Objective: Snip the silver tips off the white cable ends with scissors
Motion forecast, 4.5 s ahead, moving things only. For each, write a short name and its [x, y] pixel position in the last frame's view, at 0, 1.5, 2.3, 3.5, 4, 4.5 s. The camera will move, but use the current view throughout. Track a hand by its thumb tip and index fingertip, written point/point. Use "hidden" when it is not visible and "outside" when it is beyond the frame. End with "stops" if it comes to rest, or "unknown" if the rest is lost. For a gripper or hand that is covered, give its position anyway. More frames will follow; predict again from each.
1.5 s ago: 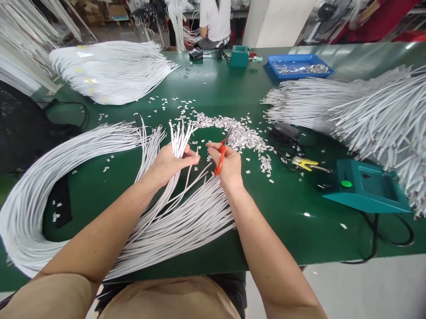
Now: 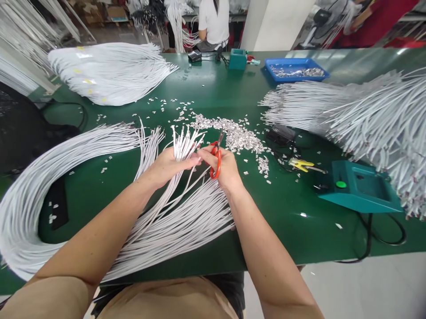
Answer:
red-handled scissors: [216, 156] [207, 161] [219, 156] [222, 156] [212, 158] [207, 161]
left hand: [200, 158]/[200, 150] [197, 154]/[192, 152] [199, 158]/[194, 157] [200, 155]/[197, 154] [196, 154]/[190, 152] [195, 155]/[190, 153]
right hand: [201, 148]/[201, 153] [203, 160]/[207, 166] [202, 151]/[200, 151] [204, 147]/[203, 152] [202, 155]/[203, 159] [200, 161]/[207, 166]

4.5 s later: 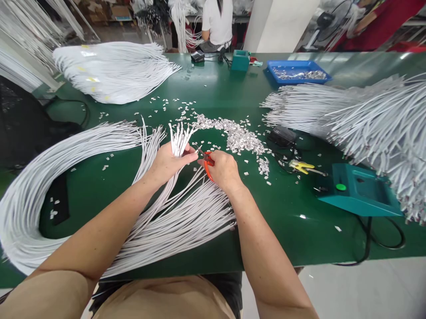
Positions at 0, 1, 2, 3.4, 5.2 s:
red-handled scissors: [208, 161] [219, 156] [216, 156] [218, 157] hidden
right hand: [201, 161]/[208, 166] [203, 148]/[202, 152] [206, 152]/[205, 156] [199, 149]/[202, 156] unknown

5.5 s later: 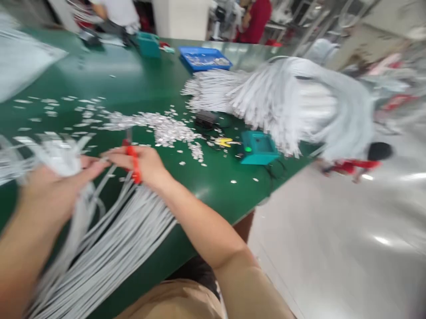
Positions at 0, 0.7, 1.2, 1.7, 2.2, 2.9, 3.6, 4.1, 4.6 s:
red-handled scissors: [132, 158] [129, 150] [129, 152] [139, 143] [135, 142] [129, 149] [125, 151] [133, 158] [130, 162]
small bunch of white cables: [79, 217] [74, 200] [79, 195] [79, 195] [82, 202] [72, 202] [75, 202] stops
left hand: [114, 160]/[104, 155] [105, 157]/[95, 158] [99, 158]/[106, 155] [100, 160]/[98, 150] [116, 174]/[104, 164] [106, 161]/[97, 163] [112, 163]/[105, 162] [104, 158]/[104, 156] [107, 158]/[103, 158]
right hand: [96, 158]/[104, 157] [103, 150]/[103, 152] [108, 151]/[113, 155] [120, 135]/[121, 140] [108, 140]/[124, 154] [96, 152]/[107, 157] [93, 152]/[99, 158] [127, 158]/[133, 164] [126, 161]/[136, 167]

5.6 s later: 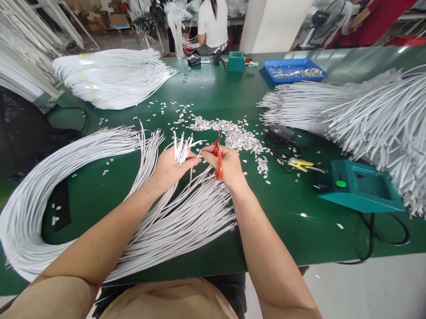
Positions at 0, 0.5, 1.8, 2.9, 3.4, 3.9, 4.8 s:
red-handled scissors: [218, 156] [218, 156] [214, 157] [207, 162] [217, 157] stops
right hand: [201, 151]/[200, 154] [201, 154]/[198, 155] [201, 151]/[201, 154] [202, 161]/[208, 168] [202, 152]/[201, 154] stops

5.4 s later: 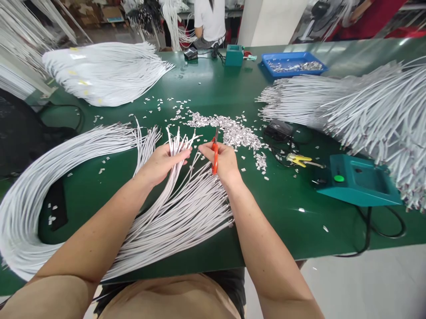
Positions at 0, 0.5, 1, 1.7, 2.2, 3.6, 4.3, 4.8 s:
red-handled scissors: [216, 152] [218, 152] [217, 152] [213, 153] [202, 159] [214, 152] [213, 153] [207, 153]
small bunch of white cables: [172, 175] [173, 180] [173, 176] [169, 177] [169, 180] [170, 185] [170, 178] [170, 175]
left hand: [191, 151]/[191, 151] [198, 158]/[187, 158] [197, 154]/[186, 156] [190, 150]/[182, 152] [192, 153]/[188, 153] [195, 156]/[190, 155] [194, 152]/[184, 154] [191, 151]/[180, 151]
right hand: [198, 145]/[200, 151] [206, 142]/[203, 144] [203, 142]/[204, 145] [199, 145]/[200, 154] [195, 158]/[204, 165] [197, 148]/[196, 148] [200, 145]/[198, 149] [201, 149]/[199, 153]

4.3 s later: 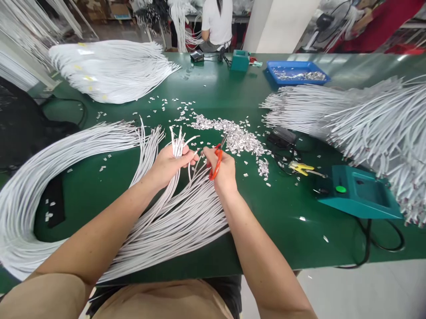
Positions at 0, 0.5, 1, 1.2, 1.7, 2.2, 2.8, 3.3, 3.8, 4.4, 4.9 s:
red-handled scissors: [218, 157] [211, 157] [207, 160] [207, 160] [214, 155] [232, 152] [217, 157] [216, 156] [206, 163] [205, 163] [218, 156]
left hand: [198, 155]/[188, 157] [196, 154]/[184, 153] [194, 157]/[199, 142] [194, 157]/[198, 145] [195, 155]/[197, 146] [199, 153]/[199, 152] [200, 160]/[189, 159] [197, 154]/[188, 153] [196, 155]/[190, 154] [195, 157]/[187, 153] [198, 158]/[192, 157]
right hand: [205, 148]/[203, 152] [205, 152]/[203, 156] [207, 156]/[208, 162] [206, 157]/[209, 163] [198, 151]/[201, 159] [221, 145]/[216, 141] [202, 152]/[201, 153] [200, 152]/[200, 154] [201, 161]/[206, 167] [201, 161]/[207, 169] [202, 149]/[199, 150]

